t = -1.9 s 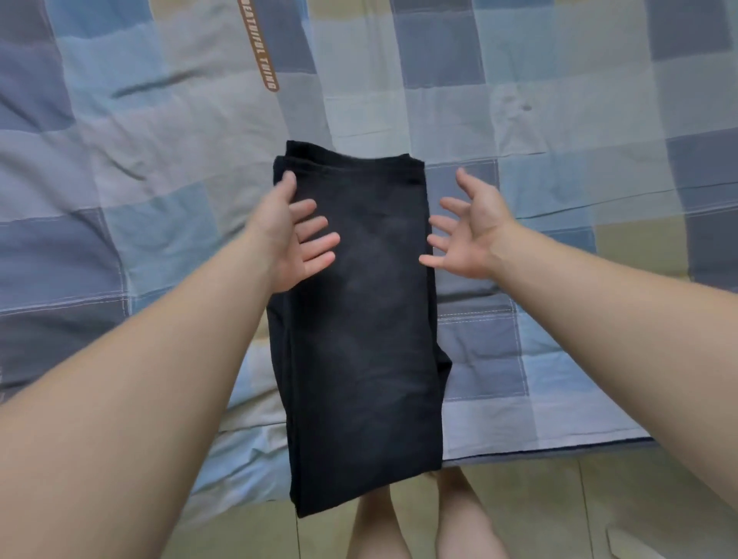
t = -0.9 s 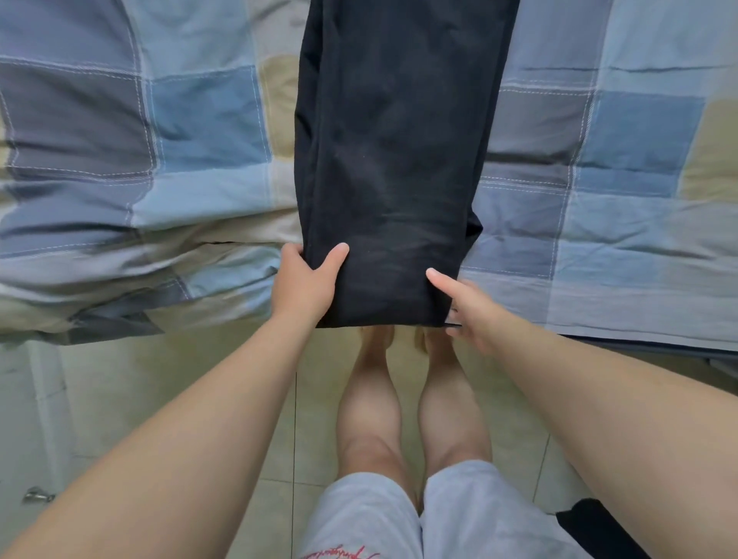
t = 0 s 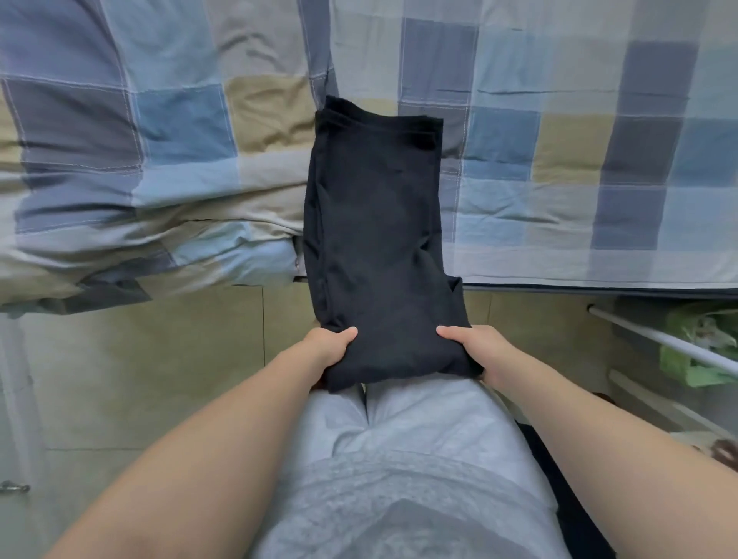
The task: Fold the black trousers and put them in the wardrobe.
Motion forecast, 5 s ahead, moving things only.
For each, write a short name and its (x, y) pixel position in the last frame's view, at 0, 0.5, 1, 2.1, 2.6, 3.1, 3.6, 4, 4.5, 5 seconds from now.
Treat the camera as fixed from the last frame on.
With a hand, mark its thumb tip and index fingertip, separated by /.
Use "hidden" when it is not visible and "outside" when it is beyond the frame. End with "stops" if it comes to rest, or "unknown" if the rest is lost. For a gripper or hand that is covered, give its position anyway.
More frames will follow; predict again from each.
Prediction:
black trousers: (381, 248) (376, 175) (377, 166) (390, 205) (390, 274) (572, 492) outside outside outside outside
left hand: (358, 328)/(337, 341) (310, 167)/(321, 172) (359, 194)/(352, 128) (359, 172)/(331, 180) (349, 221)/(325, 230) (536, 351)/(511, 304) outside outside outside outside
right hand: (432, 332)/(437, 335) (444, 187)/(434, 184) (393, 192)/(402, 166) (417, 205)/(414, 217) (438, 265)/(435, 273) (633, 510)/(606, 488) outside outside outside outside

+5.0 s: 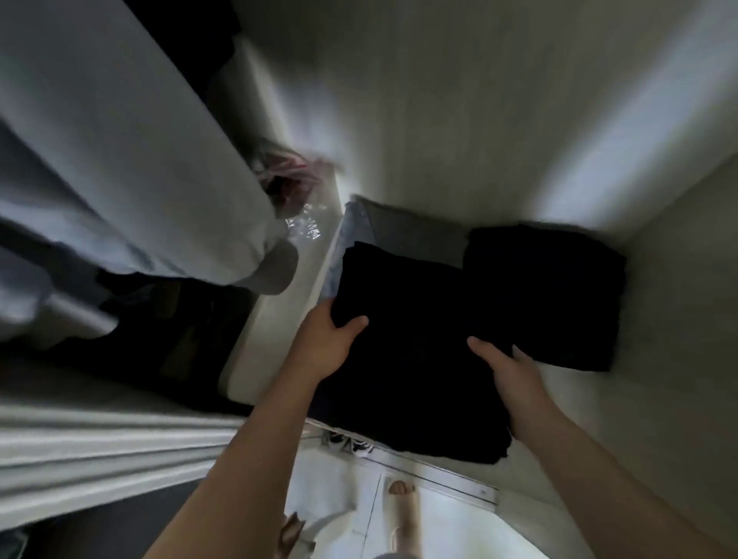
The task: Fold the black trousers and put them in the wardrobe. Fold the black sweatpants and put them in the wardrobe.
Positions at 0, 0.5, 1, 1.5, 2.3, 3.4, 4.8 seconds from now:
black trousers: (409, 352) (401, 258) (393, 256) (389, 262) (389, 262) (389, 262) hidden
left hand: (364, 316)/(357, 300) (361, 231)/(349, 220) (378, 261)/(366, 230) (387, 287)/(374, 260) (421, 417)/(407, 377) outside unknown
right hand: (466, 339)/(468, 335) (442, 267)/(445, 258) (413, 288)/(427, 242) (397, 308)/(409, 273) (437, 422)/(450, 376) outside unknown

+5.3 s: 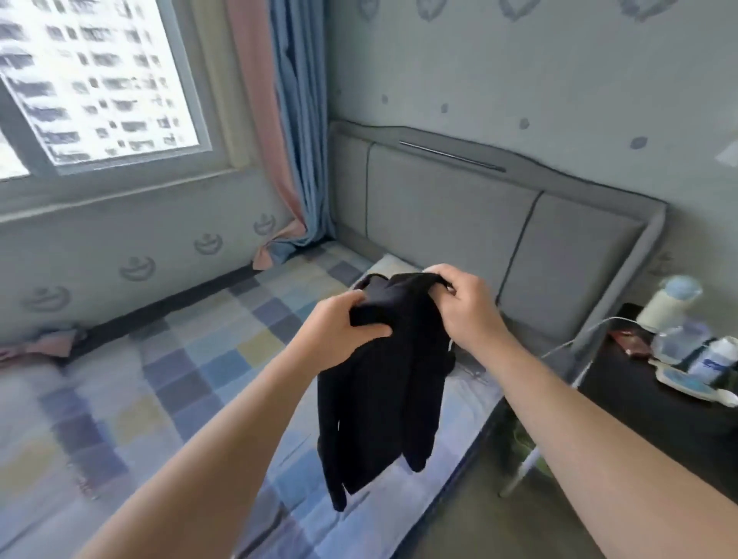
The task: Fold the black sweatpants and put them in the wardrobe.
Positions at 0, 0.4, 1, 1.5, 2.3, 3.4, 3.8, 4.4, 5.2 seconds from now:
black sweatpants with white drawstring: (386, 375) (308, 344) (325, 446) (306, 411) (350, 382) (329, 374) (328, 376) (351, 372) (329, 374)
left hand: (387, 327)/(372, 322) (234, 333)/(244, 353) (276, 373)/(285, 374) (262, 343)/(276, 342) (338, 328)/(333, 321) (328, 321)/(324, 335) (302, 300)/(319, 306) (342, 322)/(334, 334) (302, 308)/(303, 319)
right hand: (430, 287)/(415, 285) (321, 262)/(304, 260) (330, 403)/(320, 380) (359, 355)/(358, 361) (329, 303)/(324, 303) (334, 268)/(330, 252) (347, 357)/(331, 358) (338, 295)/(330, 306) (357, 348)/(356, 357)

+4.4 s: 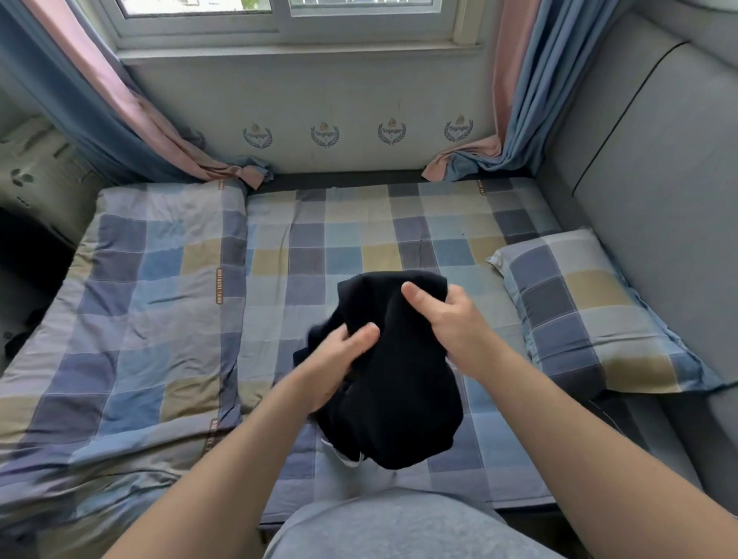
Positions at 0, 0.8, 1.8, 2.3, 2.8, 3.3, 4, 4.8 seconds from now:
black sweatpants with white drawstring: (392, 369) (377, 349) (383, 361) (389, 386) (387, 399) (386, 389) (369, 405) (369, 402)
left hand: (385, 323)/(386, 322) (356, 273)/(360, 283) (348, 293)/(364, 300) (392, 341)/(369, 310) (362, 346)/(375, 343) (288, 348)/(304, 337) (272, 418)/(274, 422) (280, 421)/(283, 419)
right hand: (405, 283)/(392, 290) (408, 352)/(403, 360) (404, 374)/(405, 336) (419, 313)/(406, 311) (421, 338)/(406, 333) (487, 356)/(473, 352) (469, 376)/(458, 361) (486, 370)/(470, 361)

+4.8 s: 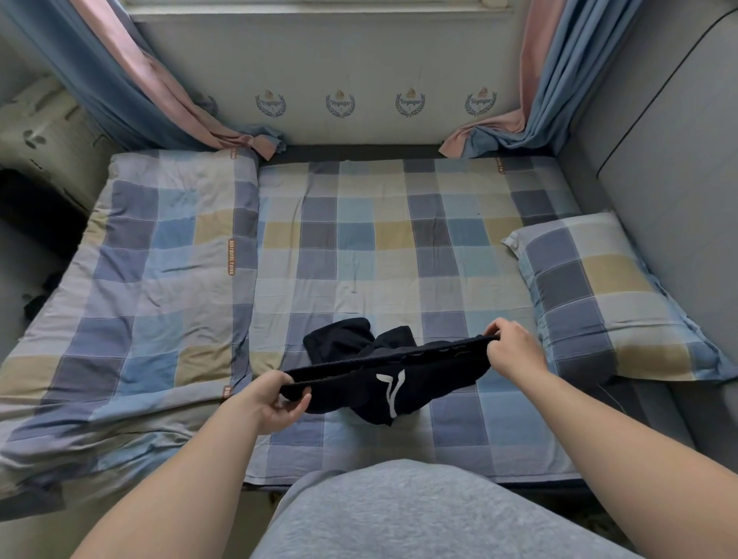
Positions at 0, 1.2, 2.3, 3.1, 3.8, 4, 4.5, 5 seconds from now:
black sweatpants with white drawstring: (383, 375) (376, 256) outside outside hidden hidden hidden hidden
left hand: (294, 389)/(298, 387) (265, 158)/(263, 164) unknown
right hand: (502, 349)/(487, 340) (501, 138)/(507, 140) unknown

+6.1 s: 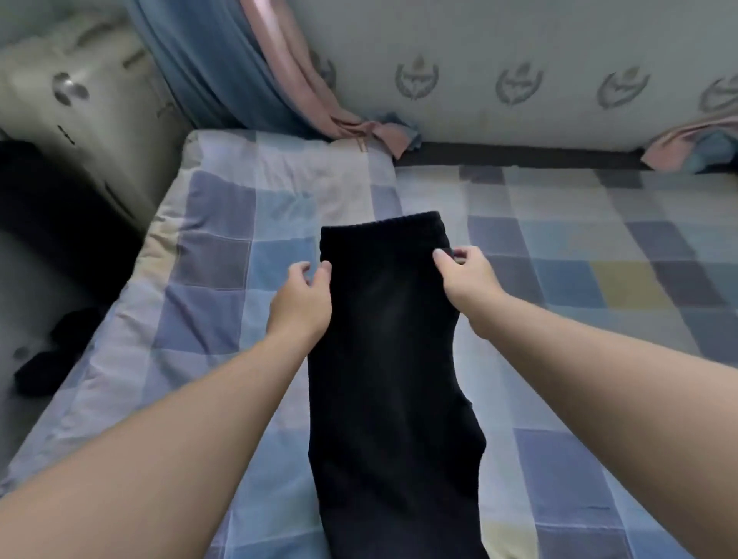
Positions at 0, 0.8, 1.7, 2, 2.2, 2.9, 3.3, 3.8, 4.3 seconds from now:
black sweatpants with white drawstring: (392, 409) (420, 519) outside outside outside outside hidden hidden hidden
left hand: (323, 260)/(317, 269) outside outside outside outside unknown
right hand: (435, 248)/(442, 256) outside/(479, 498) outside outside outside unknown

